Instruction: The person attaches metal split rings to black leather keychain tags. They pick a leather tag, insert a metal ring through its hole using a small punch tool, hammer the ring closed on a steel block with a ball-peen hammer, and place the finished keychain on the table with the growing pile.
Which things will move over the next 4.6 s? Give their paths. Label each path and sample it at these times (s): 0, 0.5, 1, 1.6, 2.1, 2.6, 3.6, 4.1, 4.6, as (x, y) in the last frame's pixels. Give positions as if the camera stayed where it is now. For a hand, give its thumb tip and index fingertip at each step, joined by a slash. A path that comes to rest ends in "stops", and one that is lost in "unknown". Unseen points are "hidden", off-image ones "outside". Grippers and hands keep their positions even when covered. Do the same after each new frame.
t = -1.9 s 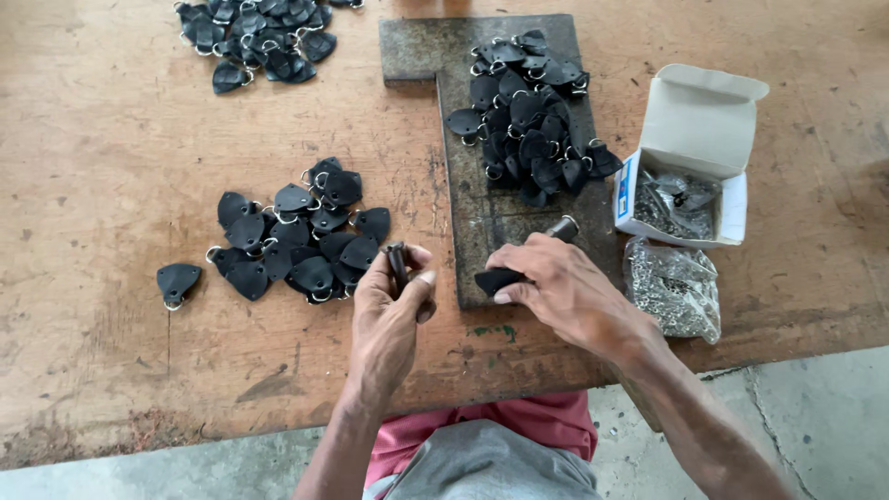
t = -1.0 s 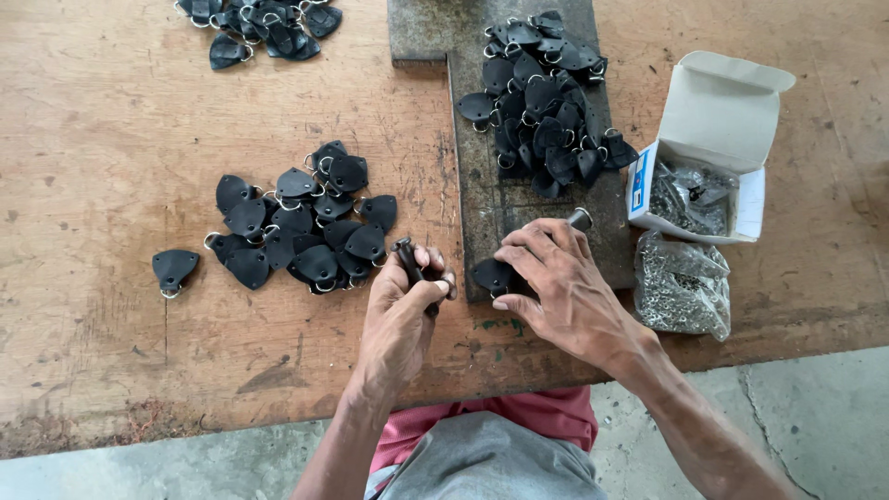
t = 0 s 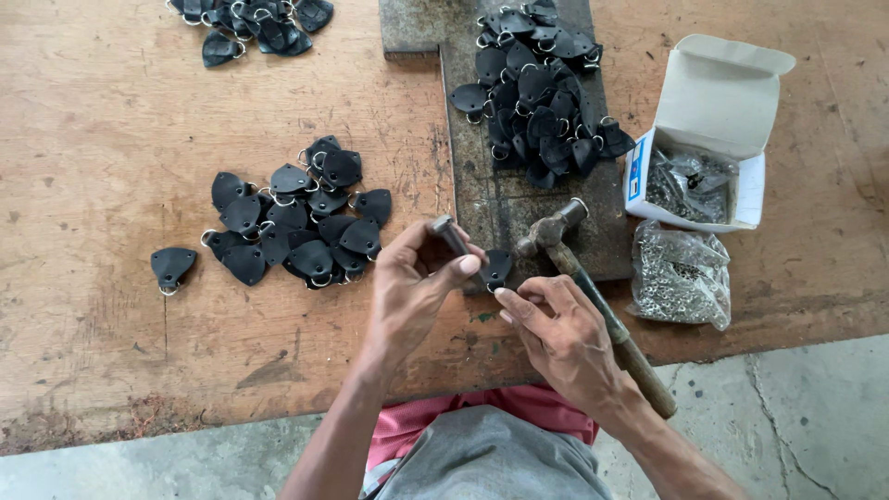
steel punch tool: (457, 246) (468, 246) (470, 244) (471, 249) (473, 255) (480, 259) (510, 254) (511, 255) (434, 242)
ball-peen hammer: (589, 292) (589, 292) (589, 292) (589, 292) (589, 292) (589, 292) (622, 273) (632, 283) (617, 268)
black leather tag with ring: (495, 267) (496, 270) (494, 274) (496, 279) (497, 282) (497, 283) hidden hidden (390, 269)
left hand: (476, 263)/(465, 239) (488, 269)/(488, 252) (488, 264)/(483, 253) (485, 273)/(483, 259) (488, 274)/(487, 260) (493, 274)/(489, 260) (505, 266)/(509, 245) (509, 269)/(511, 248) (451, 248)/(448, 238)
right hand: (506, 318)/(498, 295) (503, 302)/(496, 290) (503, 303)/(500, 293) (489, 307)/(510, 235) (491, 311)/(513, 237) (494, 306)/(506, 244) (619, 288)/(614, 282) (628, 316)/(616, 295) (594, 273)/(600, 226)

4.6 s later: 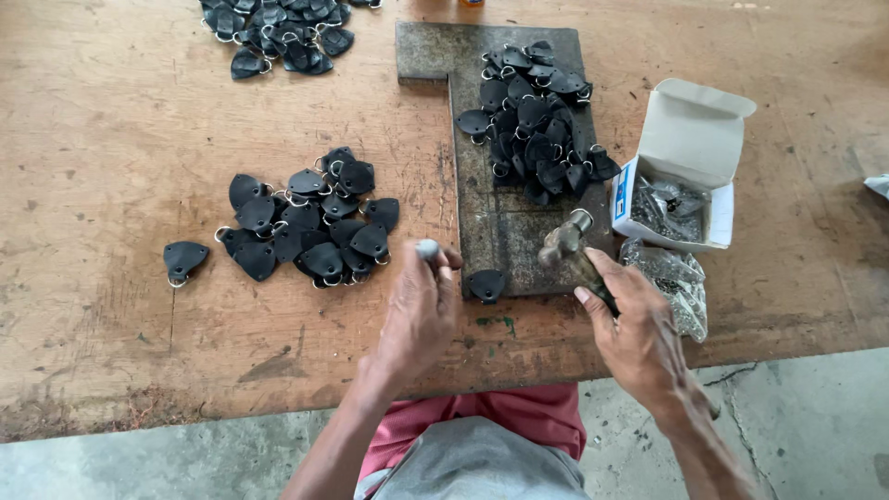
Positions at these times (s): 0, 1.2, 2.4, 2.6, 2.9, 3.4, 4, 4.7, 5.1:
steel punch tool: (431, 260) (468, 283) (433, 180) (426, 202) (475, 290) (476, 313) (495, 351) (509, 370) (497, 331)
ball-peen hammer: (601, 289) (592, 310) stops
black leather tag with ring: hidden hidden (450, 167) (448, 183) (512, 278) (525, 313) (539, 333) (551, 356) (537, 328)
left hand: (447, 266)/(444, 256) (457, 294)/(459, 271) (443, 178)/(432, 173) (435, 198)/(438, 182) (505, 291)/(501, 269) (509, 323)/(508, 301) (503, 341)/(517, 330) (500, 371)/(536, 340) (521, 334)/(520, 314)
right hand: (580, 295)/(585, 252) (498, 87)/(506, 56) (661, 298)/(655, 278) (654, 312)/(655, 303) (645, 315)/(644, 307) (641, 311)/(642, 304) (641, 312)/(638, 309) (547, 345)/(557, 304) (592, 318)/(587, 288)

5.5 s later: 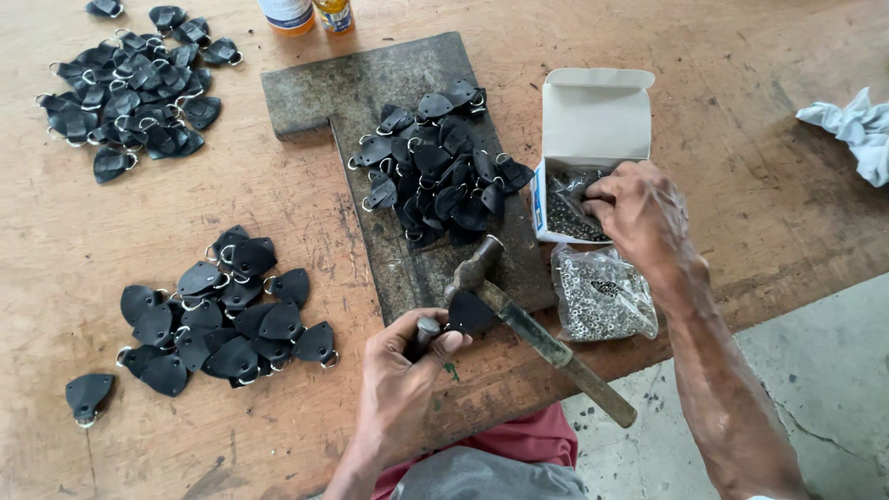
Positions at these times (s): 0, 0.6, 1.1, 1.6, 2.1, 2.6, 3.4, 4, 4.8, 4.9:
steel punch tool: (422, 337) (410, 327) (425, 328) (434, 338) (419, 339) (434, 342) (436, 347) (437, 356) (442, 370) (438, 370)
black leather tag with ring: (471, 312) (451, 298) (462, 301) (469, 305) (457, 325) (462, 335) (477, 331) (475, 347) (496, 375) (494, 377)
left hand: (458, 338)/(454, 319) (442, 324)/(440, 309) (465, 325)/(462, 319) (466, 333)/(456, 317) (461, 345)/(451, 314) (462, 352)/(461, 339) (472, 359)/(467, 318) (471, 370)/(468, 319) (478, 403)/(460, 294) (476, 402)/(460, 288)
right hand: (592, 203)/(592, 197) (607, 185)/(603, 190) (478, 324)/(470, 314) (473, 325)/(482, 300) (462, 328)/(445, 305) (468, 323)/(451, 309) (478, 311)/(478, 296) (466, 311)/(475, 308) (470, 320)/(465, 323) (472, 332)/(468, 334)

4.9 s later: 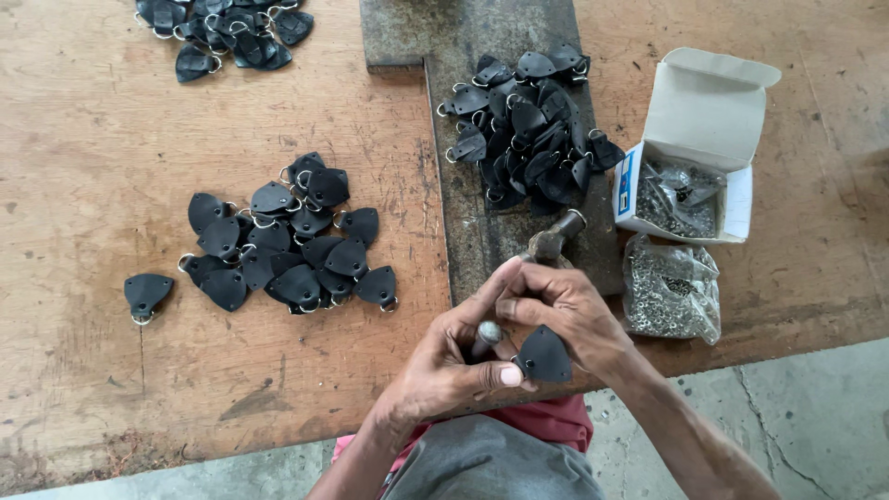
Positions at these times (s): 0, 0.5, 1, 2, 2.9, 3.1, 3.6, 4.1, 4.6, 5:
steel punch tool: (483, 339) (433, 308) (396, 287) (467, 268) (502, 261) (506, 262) (478, 253) (491, 275) (392, 229) (448, 143)
ball-peen hammer: (590, 304) (590, 304) (590, 304) (590, 304) (608, 303) (772, 296) (618, 293) (581, 296) (577, 308) (597, 323)
black leather tag with ring: (543, 356) (510, 303) (487, 290) (389, 274) stops
black leather tag with ring: hidden (467, 140) (467, 140) (467, 140) (467, 140) (467, 140) (467, 140) (467, 140) (467, 140) (516, 202)
left hand: (522, 377)/(515, 262) (462, 317)/(454, 291) (397, 278)/(410, 270) (480, 284)/(477, 268) (498, 275)/(499, 248) (498, 274)/(498, 249) (482, 265)/(477, 263) (500, 293)/(488, 261) (418, 253)/(399, 219) (442, 149)/(442, 145)
right hand: (513, 309)/(508, 311) (520, 303)/(513, 289) (495, 317)/(492, 249) (522, 293)/(521, 244) (602, 304)/(599, 298) (751, 314)/(731, 306) (606, 306)/(591, 282) (566, 300)/(568, 250) (553, 320)/(560, 267) (685, 294)/(682, 274)

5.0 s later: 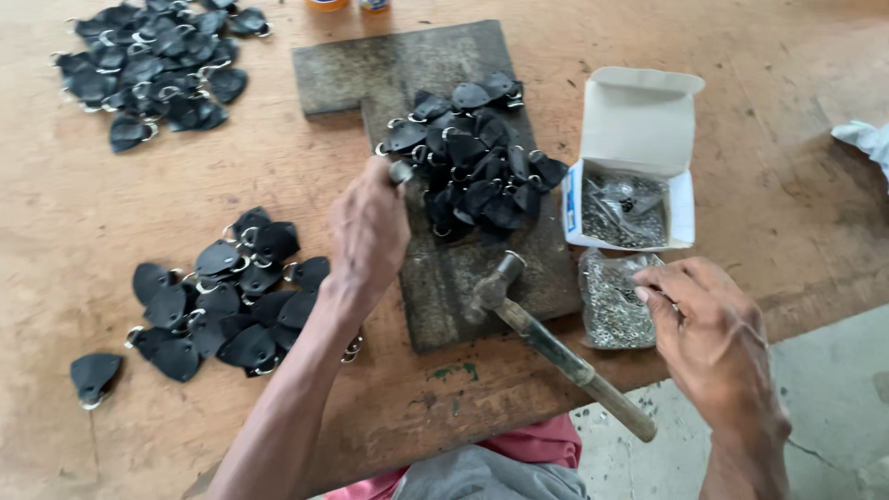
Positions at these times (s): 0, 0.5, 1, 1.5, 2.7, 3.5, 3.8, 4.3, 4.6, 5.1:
steel punch tool: (400, 175) (427, 308) (429, 335) (447, 379) (465, 333) (422, 317) (423, 321) (431, 338) (426, 339) (357, 324)
black leather tag with ring: (446, 241) (512, 306) (520, 335) (541, 382) (553, 335) (499, 308) (492, 311) (493, 319) (494, 328) (422, 323)
left hand: (395, 182)/(394, 178) (484, 324)/(465, 312) (482, 349)/(445, 345) (510, 371)/(472, 371) (520, 352)/(477, 351) (483, 323)/(437, 326) (488, 332)/(444, 331) (482, 336)/(451, 344) (491, 361)/(445, 350) (420, 323)/(389, 337)
right hand: (647, 298)/(642, 277) (620, 303)/(619, 295) (627, 300)/(624, 281) (541, 369)/(545, 313) (610, 219)/(607, 219) (536, 311)/(530, 308) (507, 326)/(505, 318) (493, 328)/(500, 296) (495, 340)/(503, 300) (500, 356)/(487, 340)

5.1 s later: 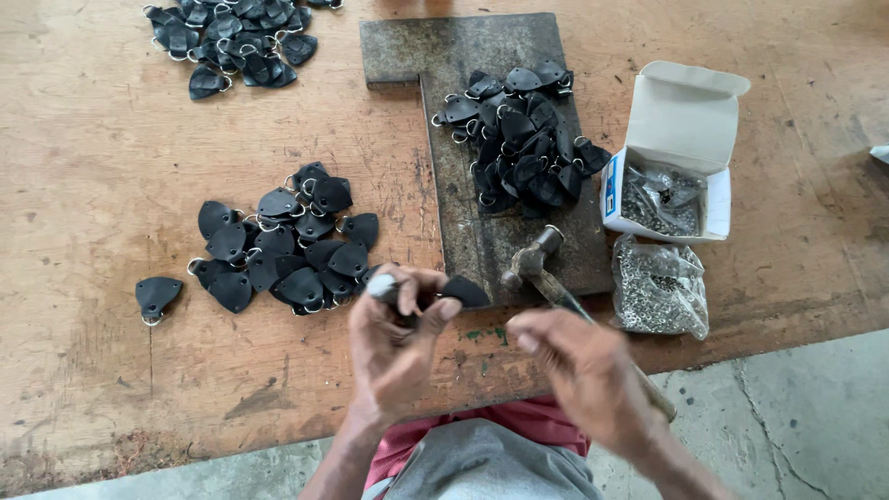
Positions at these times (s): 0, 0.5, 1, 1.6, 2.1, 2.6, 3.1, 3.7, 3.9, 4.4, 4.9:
steel punch tool: (392, 296) (404, 287) (403, 296) (418, 285) (461, 280) (480, 281) (492, 267) (458, 250) (434, 260) (405, 271) (520, 224)
ball-peen hammer: (579, 321) (579, 321) (579, 321) (579, 321) (579, 321) (578, 296) (634, 287) (601, 293) (593, 293) (551, 310) (538, 333)
black leather tag with ring: (465, 292) (449, 275) (477, 289) (475, 299) (486, 298) hidden hidden (479, 278) (479, 278) (416, 286) (391, 297)
left hand: (451, 302)/(421, 311) (452, 288)/(420, 295) (440, 296)/(415, 293) (433, 299)/(430, 277) (473, 298)/(470, 282) (472, 295)/(483, 270) (486, 282)/(488, 257) (474, 260)/(466, 257) (450, 266)/(444, 252) (428, 304)/(407, 277) (498, 214)/(531, 188)
right hand: (522, 345)/(511, 329) (457, 421)/(449, 400) (472, 322)/(488, 265) (478, 326)/(482, 280) (488, 319)/(486, 274) (562, 296)/(574, 268) (642, 307)/(628, 295) (594, 308)/(589, 280) (575, 304)/(575, 256) (537, 319)/(539, 269) (568, 277)/(568, 236)

